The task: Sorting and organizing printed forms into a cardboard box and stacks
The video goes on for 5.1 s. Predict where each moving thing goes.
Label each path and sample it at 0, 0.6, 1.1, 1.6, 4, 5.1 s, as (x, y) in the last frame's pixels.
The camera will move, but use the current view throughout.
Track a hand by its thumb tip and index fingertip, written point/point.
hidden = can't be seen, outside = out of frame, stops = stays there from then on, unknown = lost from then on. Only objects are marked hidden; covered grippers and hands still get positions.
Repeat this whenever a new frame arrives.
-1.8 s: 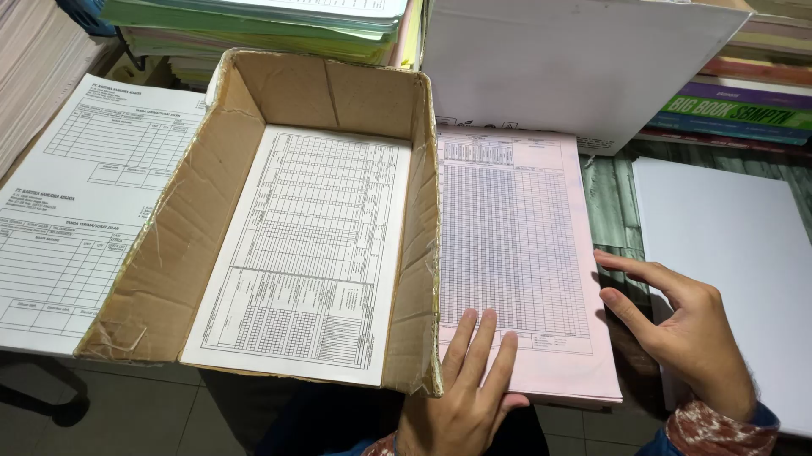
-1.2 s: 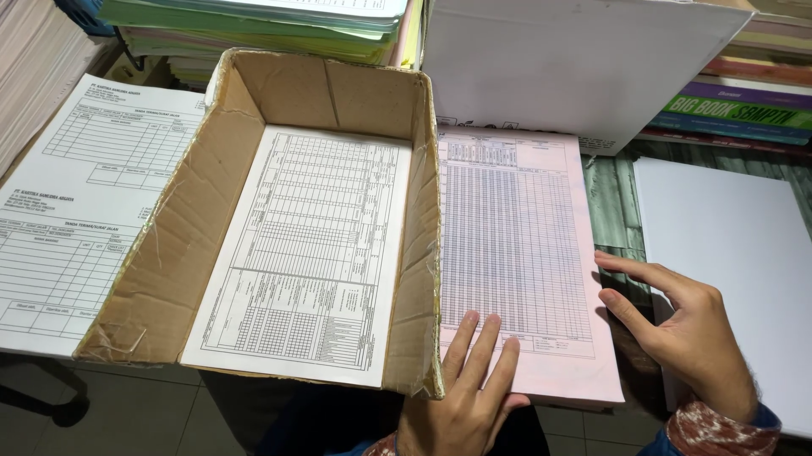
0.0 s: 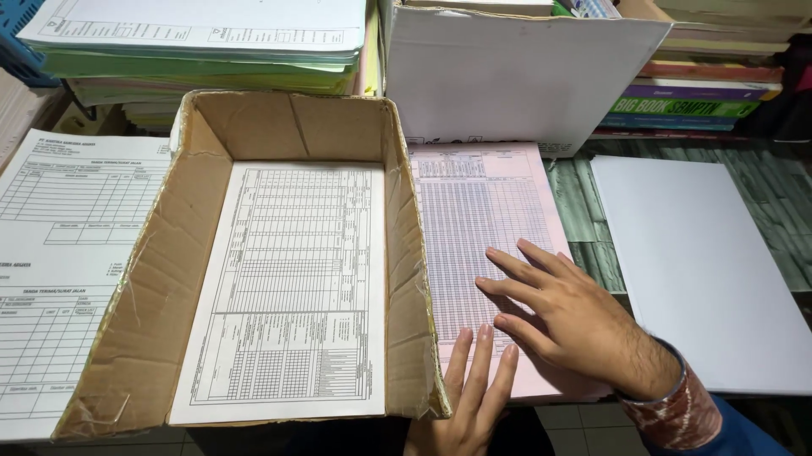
white form with tables: (292, 285) (268, 287) (273, 282) (247, 295) (99, 230) (58, 293)
left hand: (501, 393)/(512, 346) (352, 396)/(279, 350) (313, 379)/(275, 337) (232, 401)/(244, 377) outside outside
right hand: (497, 322)/(480, 285) (490, 320)/(484, 259) (459, 252)/(457, 222) (372, 279)/(361, 253) (298, 145)/(251, 128) (115, 166)/(112, 138)

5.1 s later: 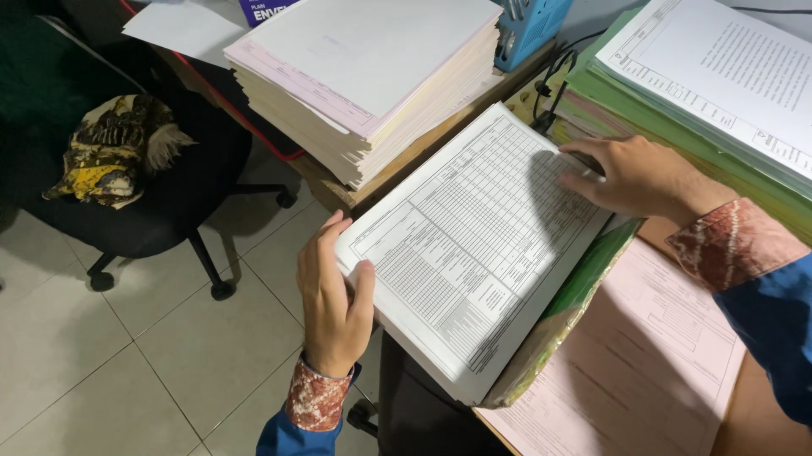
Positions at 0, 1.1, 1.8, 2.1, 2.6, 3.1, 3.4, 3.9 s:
pink form with boxed fields: (622, 367) (581, 356) outside outside outside outside outside outside
left hand: (362, 264)/(350, 224) outside outside outside outside outside outside outside
right hand: (564, 178)/(561, 150) (774, 266)/(737, 214) outside outside outside outside outside outside

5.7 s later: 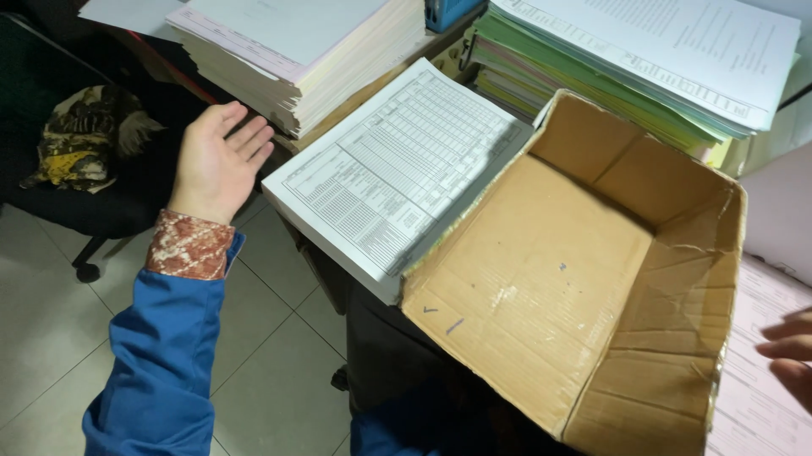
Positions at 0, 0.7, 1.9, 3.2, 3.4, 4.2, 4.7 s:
thick stack of forms: (304, 51) (317, 30) (321, 21) (319, 19) (322, 19) (321, 28) (325, 37)
left hand: (226, 105)/(243, 103) (208, 28)/(240, 81) (179, 4)/(235, 56) outside/(240, 32) outside/(250, 50) outside/(242, 55) outside/(218, 22)

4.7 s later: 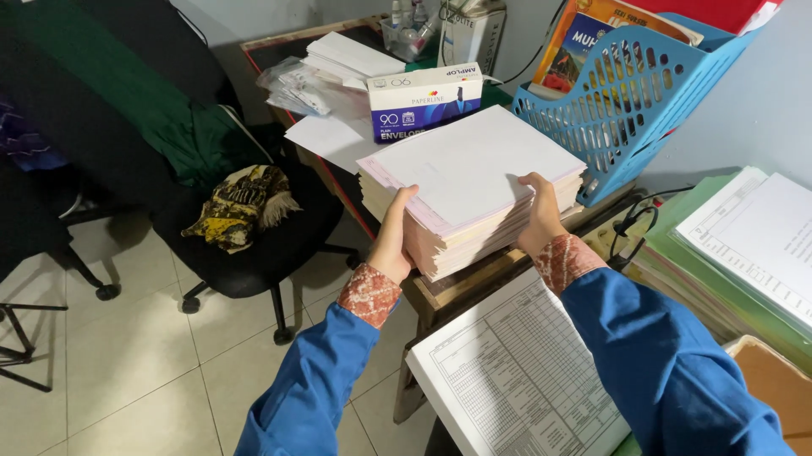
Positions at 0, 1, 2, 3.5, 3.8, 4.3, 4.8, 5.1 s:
thick stack of forms: (469, 184) (468, 184) (467, 178) (448, 179) (450, 180) (443, 183) stops
left hand: (418, 164)/(410, 198) (418, 174)/(393, 197) (406, 154)/(379, 173) (371, 151)/(347, 170) (449, 255)/(449, 233) (450, 265)/(454, 262) (464, 264)/(464, 268) (462, 265)/(463, 269)
right hand: (522, 180)/(536, 198) (550, 203)/(539, 217) (535, 218)/(548, 224) (508, 246)/(512, 247) (508, 242)/(506, 245) (505, 232)/(498, 202) (503, 254)/(462, 192) (503, 253)/(462, 190)

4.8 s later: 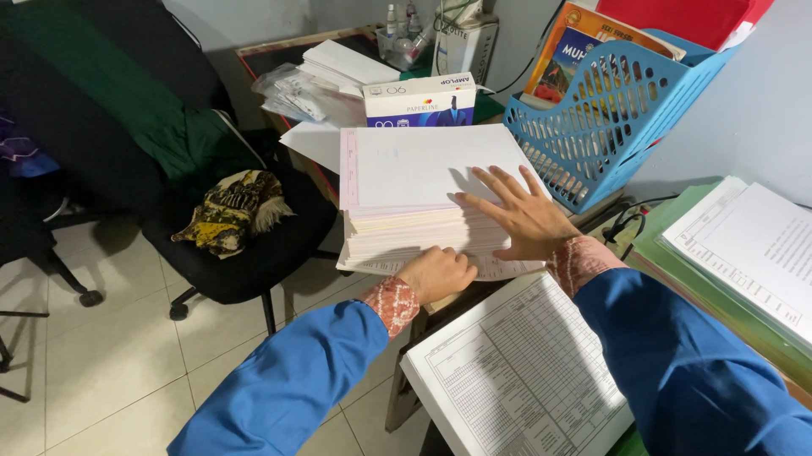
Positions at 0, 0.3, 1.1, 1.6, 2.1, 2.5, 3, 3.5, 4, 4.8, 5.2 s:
thin set of multicolored forms: (438, 265) (442, 260) (438, 264) (430, 282) (424, 301) (384, 282) hidden outside outside outside outside
left hand: (459, 268)/(459, 272) (458, 269)/(459, 273) (443, 275)/(443, 280) (407, 283)/(411, 287) (383, 295)/(396, 290) (273, 281)/(301, 284) outside outside outside outside outside
right hand: (499, 257)/(460, 196) (499, 257)/(459, 194) (501, 256)/(462, 195) (503, 254)/(464, 196) (500, 244)/(467, 200) (596, 131)/(581, 161) outside/(795, 273) outside outside outside outside

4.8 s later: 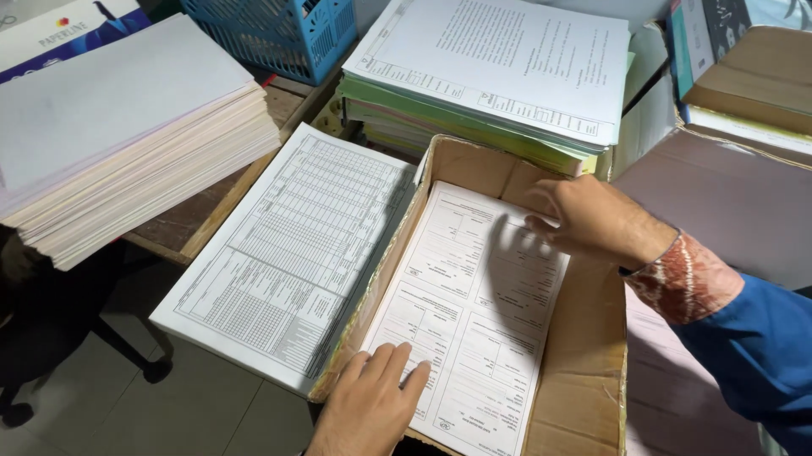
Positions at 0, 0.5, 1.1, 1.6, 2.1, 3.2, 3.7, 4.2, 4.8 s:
cardboard box: (501, 310) (501, 310) (502, 304) (493, 307) (481, 298) (485, 306) stops
thin set of multicolored forms: (472, 310) (438, 303) stops
white four-panel form: hidden hidden hidden hidden hidden (467, 380) (395, 423) (203, 361) (212, 294)
left hand: (399, 386)/(420, 364) (338, 365)/(368, 335) (347, 354)/(401, 327) (381, 391)/(363, 323) (340, 357)/(357, 311) outside outside (103, 387)/(130, 375) (52, 347)/(97, 286)
right hand: (528, 223)/(528, 204) (564, 214)/(569, 189) (589, 274)/(585, 263) (593, 270)/(581, 249) (582, 271)/(571, 236) outside/(535, 433) outside/(465, 408) (398, 326)/(350, 248) (282, 214)/(287, 211)

